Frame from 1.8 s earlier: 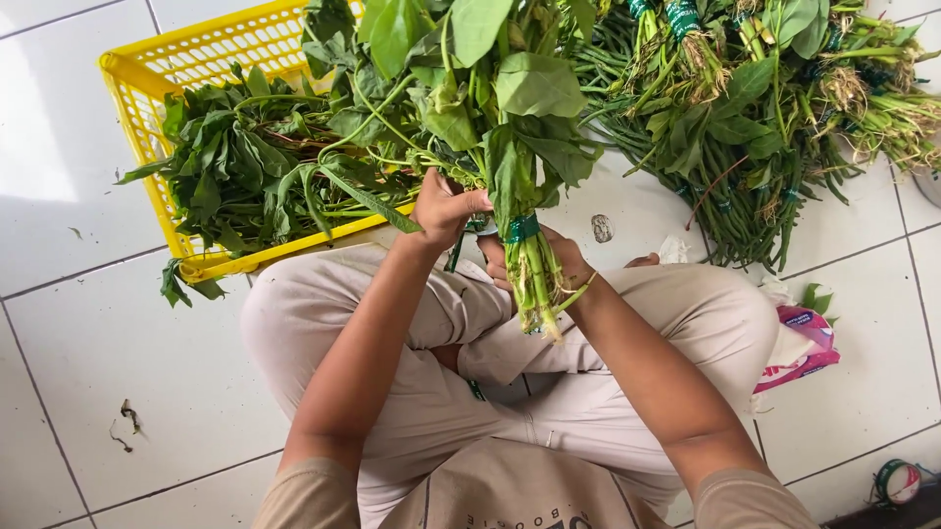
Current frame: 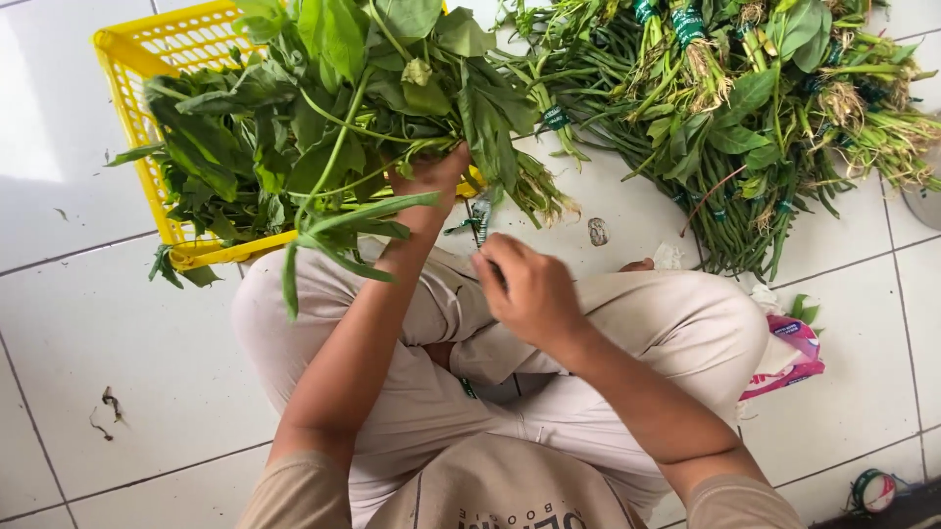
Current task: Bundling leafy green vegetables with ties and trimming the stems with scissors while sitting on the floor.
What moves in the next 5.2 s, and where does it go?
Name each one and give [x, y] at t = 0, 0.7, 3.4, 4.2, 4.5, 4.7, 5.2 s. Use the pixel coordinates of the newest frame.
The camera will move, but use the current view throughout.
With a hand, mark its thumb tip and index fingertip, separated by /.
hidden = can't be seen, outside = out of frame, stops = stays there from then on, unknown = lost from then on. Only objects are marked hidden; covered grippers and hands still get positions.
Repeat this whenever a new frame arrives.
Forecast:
tied bunch of leafy greens: [385, 103] [360, 104] [372, 110] [381, 117] [381, 117] [383, 116] [379, 140]
crumpled green tape strip: [476, 220] [480, 266] [476, 217] [477, 220] [445, 250] [482, 231] [512, 250]
left hand: [462, 148]/[450, 150] [412, 124]/[430, 156] [484, 139]/[467, 144] [478, 128]/[470, 155] [482, 139]/[458, 145] [485, 131]/[447, 137] [511, 181]/[481, 173]
right hand: [480, 256]/[486, 265] [466, 218]/[461, 227] [522, 197]/[516, 194] [496, 183]/[488, 212] [502, 274]/[472, 217] [513, 216]/[503, 176] [521, 190]/[520, 206]

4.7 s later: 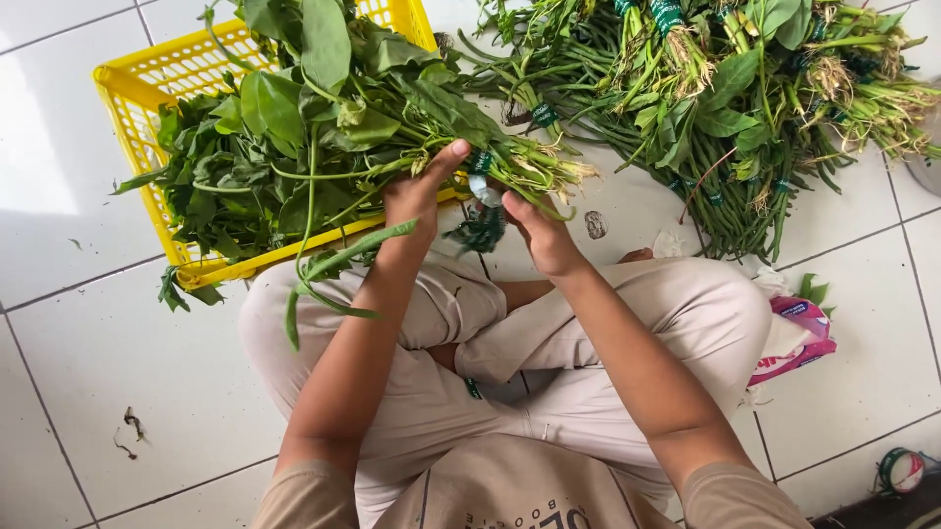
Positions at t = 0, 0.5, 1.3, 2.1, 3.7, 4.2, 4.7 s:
tied bunch of leafy greens: [375, 118] [371, 141] [343, 140] [440, 131] [393, 143] [281, 146] [333, 133]
crumpled green tape strip: [479, 228] [507, 245] [497, 271] hidden [555, 178] [520, 181] [488, 211]
left hand: [473, 127]/[440, 135] [504, 176]/[474, 169] [454, 153]/[456, 142] [478, 216]/[469, 206] [479, 206]/[491, 188] [352, 134]/[364, 109] [409, 153]/[417, 119]
right hand: [509, 211]/[499, 172] [513, 185]/[512, 201] [501, 196]/[529, 253] [535, 194]/[501, 201] [527, 194]/[523, 179] [562, 165]/[554, 129] [532, 197]/[528, 165]

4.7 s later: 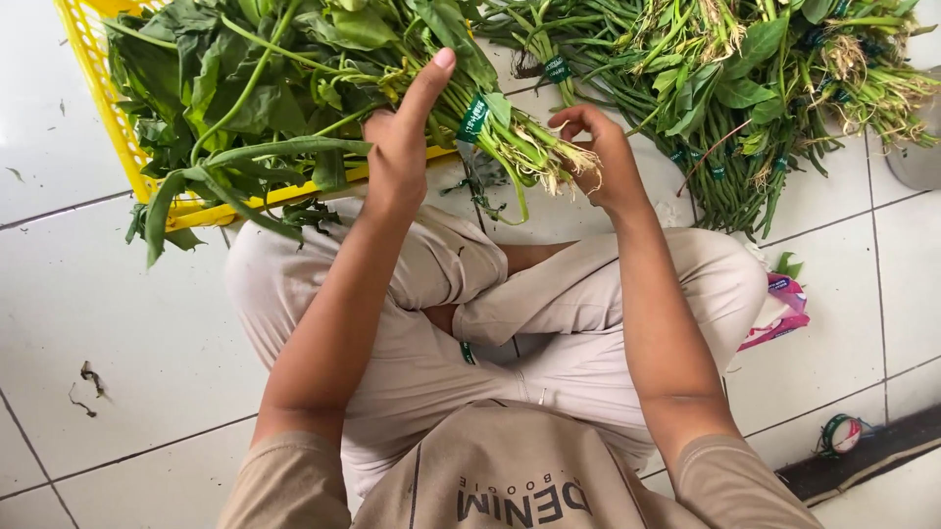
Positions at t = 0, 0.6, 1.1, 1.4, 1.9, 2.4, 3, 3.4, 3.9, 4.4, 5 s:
tied bunch of leafy greens: [353, 66] [484, 102] [632, 82] [718, 101] [631, 81] [618, 82] [617, 74] [608, 67] [541, 98] [500, 102] [461, 58]
left hand: [434, 95]/[443, 59] [569, 167]/[529, 135] [512, 149]/[525, 117] [472, 99]/[475, 85] [516, 193]/[527, 136] [523, 178]/[521, 131] [514, 175]/[513, 167] [568, 172]/[543, 171] [573, 178]/[534, 162] [538, 160]/[504, 153] [520, 130]/[490, 116]
right hand: [551, 158]/[550, 123] [569, 136]/[525, 134] [665, 117]/[634, 108] [682, 126]/[661, 102] [655, 147]/[655, 108] [672, 117]/[657, 93] [663, 114]/[654, 91] [658, 115]/[658, 101] [618, 181]/[600, 157] [587, 215]/[594, 201] [585, 212]/[590, 202]

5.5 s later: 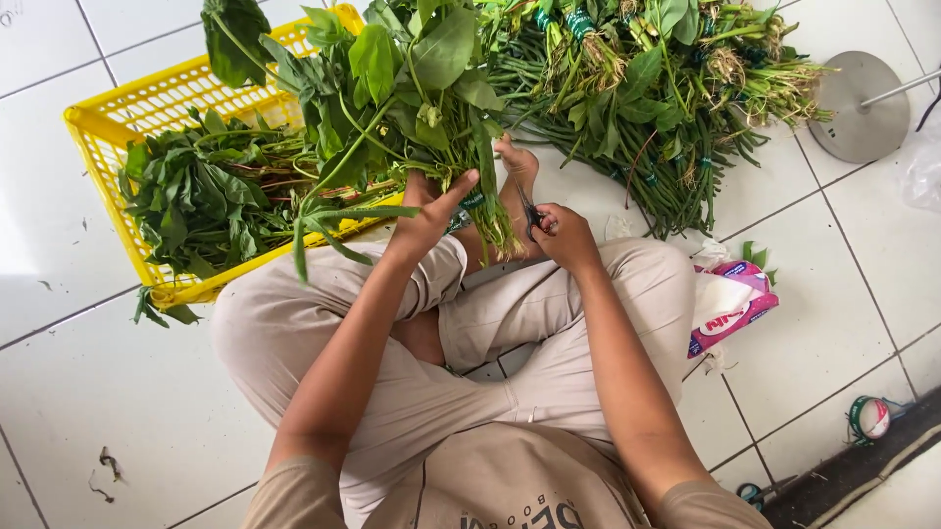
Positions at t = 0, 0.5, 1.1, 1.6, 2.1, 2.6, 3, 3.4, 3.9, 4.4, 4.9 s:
tied bunch of leafy greens: [415, 103] [415, 94] [412, 102] [400, 99] [391, 94] [397, 96] [394, 97] [407, 98] [411, 99] [400, 91] [416, 109]
black and orange scissors: [529, 210] [552, 195] [503, 276] [487, 267] [481, 272] [476, 269] [471, 260] [476, 265] [478, 261] [532, 233] [527, 224]
left hand: [478, 180]/[456, 160] [455, 190]/[446, 167] [445, 159]/[438, 143] [428, 153]/[432, 142] [419, 139]/[453, 130] [417, 149]/[435, 141] [439, 193]/[430, 165] [426, 183]/[447, 158] [417, 204]/[448, 162] [460, 190]/[423, 159] [455, 206]/[446, 169]
right hand: [535, 232]/[537, 214] [540, 214]/[548, 205] [489, 306]/[500, 273] [479, 293]/[488, 276] [472, 293]/[484, 284] [466, 284]/[485, 266] [476, 285]/[489, 261] [468, 284]/[483, 264] [468, 279]/[483, 258] [509, 250]/[533, 252] [517, 264]/[527, 230]

